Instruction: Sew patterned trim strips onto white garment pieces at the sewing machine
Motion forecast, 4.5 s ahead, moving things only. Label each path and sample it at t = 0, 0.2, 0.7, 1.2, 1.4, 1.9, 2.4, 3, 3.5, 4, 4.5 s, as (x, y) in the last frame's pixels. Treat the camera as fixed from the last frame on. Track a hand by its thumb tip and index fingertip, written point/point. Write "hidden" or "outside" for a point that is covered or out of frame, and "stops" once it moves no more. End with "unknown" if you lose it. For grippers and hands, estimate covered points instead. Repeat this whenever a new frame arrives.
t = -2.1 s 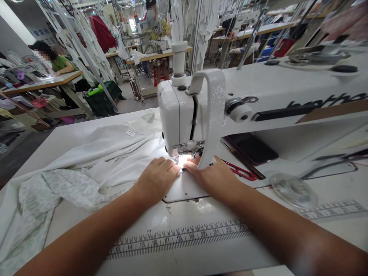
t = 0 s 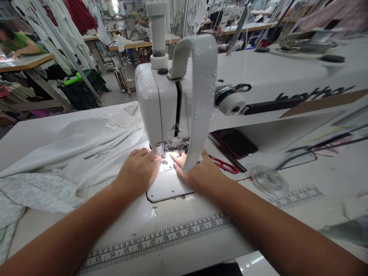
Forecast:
white garment with patterned trim: (92, 153) (90, 153) (91, 163) (82, 161) (84, 161) (86, 166) (91, 160) (100, 175) (97, 193) (100, 224) (86, 255)
left hand: (158, 163)/(159, 164) (157, 164)/(159, 163) (123, 209)/(144, 194) (158, 179)/(155, 184) (157, 169)/(160, 170) (161, 181)/(163, 178) (162, 173)/(161, 172) (124, 258)/(121, 259) (147, 186)/(148, 169) outside outside
right hand: (176, 164)/(175, 164) (178, 164)/(177, 167) (177, 179)/(165, 167) (171, 179)/(162, 177) (171, 182)/(161, 177) (179, 183)/(167, 178) (177, 177)/(165, 171) (172, 189)/(177, 200) outside outside outside

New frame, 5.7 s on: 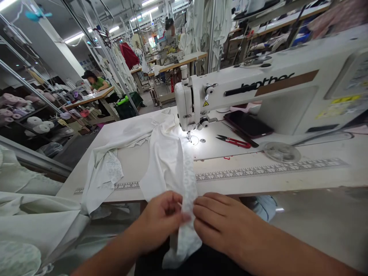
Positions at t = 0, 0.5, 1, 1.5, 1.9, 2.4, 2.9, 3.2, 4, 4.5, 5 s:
white garment with patterned trim: (161, 157) (165, 158) (162, 151) (162, 152) (160, 144) (163, 147) (160, 150) (158, 147) (159, 141) (157, 142) (158, 153)
left hand: (191, 207)/(188, 201) (163, 160)/(164, 151) (189, 150)/(191, 149) (189, 152)/(191, 151) (186, 144)/(188, 143) (202, 175)/(201, 159) (201, 178)/(203, 170) (199, 167)/(200, 163) (185, 138)/(184, 141) (183, 160)/(190, 159) (199, 226)/(202, 216)
right hand: (202, 230)/(194, 229) (203, 225)/(196, 227) (206, 218)/(202, 228) (223, 216)/(214, 223) (213, 195)/(208, 200) (210, 201)/(205, 205) (213, 201)/(203, 203) (211, 186)/(202, 187) (198, 153)/(192, 153) (206, 174)/(196, 168) (207, 220)/(216, 230)

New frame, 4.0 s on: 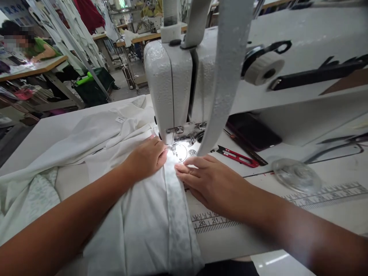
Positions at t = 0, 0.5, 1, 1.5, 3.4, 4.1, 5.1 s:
white garment with patterned trim: (121, 161) (115, 168) (117, 194) (105, 256) (114, 188) (113, 176) (115, 164)
left hand: (165, 151)/(164, 153) (162, 197)/(173, 192) outside unknown
right hand: (185, 181)/(176, 180) (202, 232)/(185, 219) outside unknown

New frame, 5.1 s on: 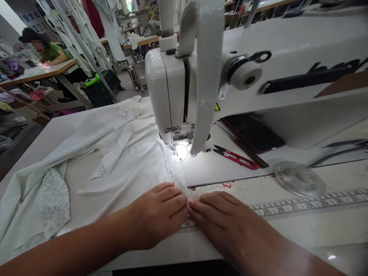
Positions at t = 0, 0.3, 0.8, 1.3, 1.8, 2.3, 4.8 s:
white garment with patterned trim: (118, 161) (114, 149) (113, 134) (111, 135) (108, 134) (95, 138) (64, 198)
left hand: (183, 216)/(184, 214) (175, 191)/(177, 191) (169, 155)/(169, 158) (166, 152)/(167, 154) (168, 151)/(168, 154) (158, 152)/(159, 156) unknown
right hand: (202, 225)/(186, 217) (190, 194)/(187, 199) (185, 163)/(177, 159) (189, 152)/(190, 166) (189, 151)/(186, 163) (185, 159)/(192, 173) (94, 212)/(123, 206)

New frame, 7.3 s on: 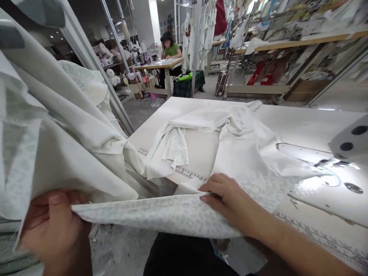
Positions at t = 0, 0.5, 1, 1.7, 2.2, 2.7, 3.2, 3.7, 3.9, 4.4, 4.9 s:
white garment with patterned trim: (236, 161) (232, 166) (240, 161) (251, 169) (256, 171) (261, 172) (259, 167) (253, 167) stops
red thread snips: hidden hidden hidden hidden hidden outside hidden (363, 267) (361, 268) (367, 270) (366, 263)
right hand: (201, 194)/(198, 196) (216, 195)/(219, 207) (239, 197)/(257, 213) (267, 218)/(273, 229) (301, 219)/(282, 199) outside (281, 238)/(263, 236) (257, 227)/(239, 201) stops

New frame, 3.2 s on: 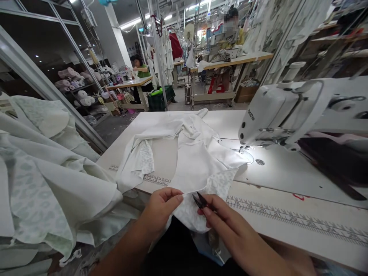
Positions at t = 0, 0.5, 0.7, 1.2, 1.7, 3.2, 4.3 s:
red thread snips: (205, 204) (190, 202) (189, 203) (192, 204) (194, 201) (196, 202) (209, 191)
left hand: (187, 196)/(185, 197) (186, 195)/(187, 197) (185, 195)/(186, 198) (186, 195)/(187, 197) (185, 195)/(187, 198) (190, 193)/(186, 199) (197, 202)/(197, 208)
right hand: (202, 208)/(198, 212) (193, 206)/(188, 191) (192, 207)/(186, 192) (194, 207)/(187, 191) (195, 206)/(187, 190) (199, 208)/(188, 190) (205, 198)/(200, 179)

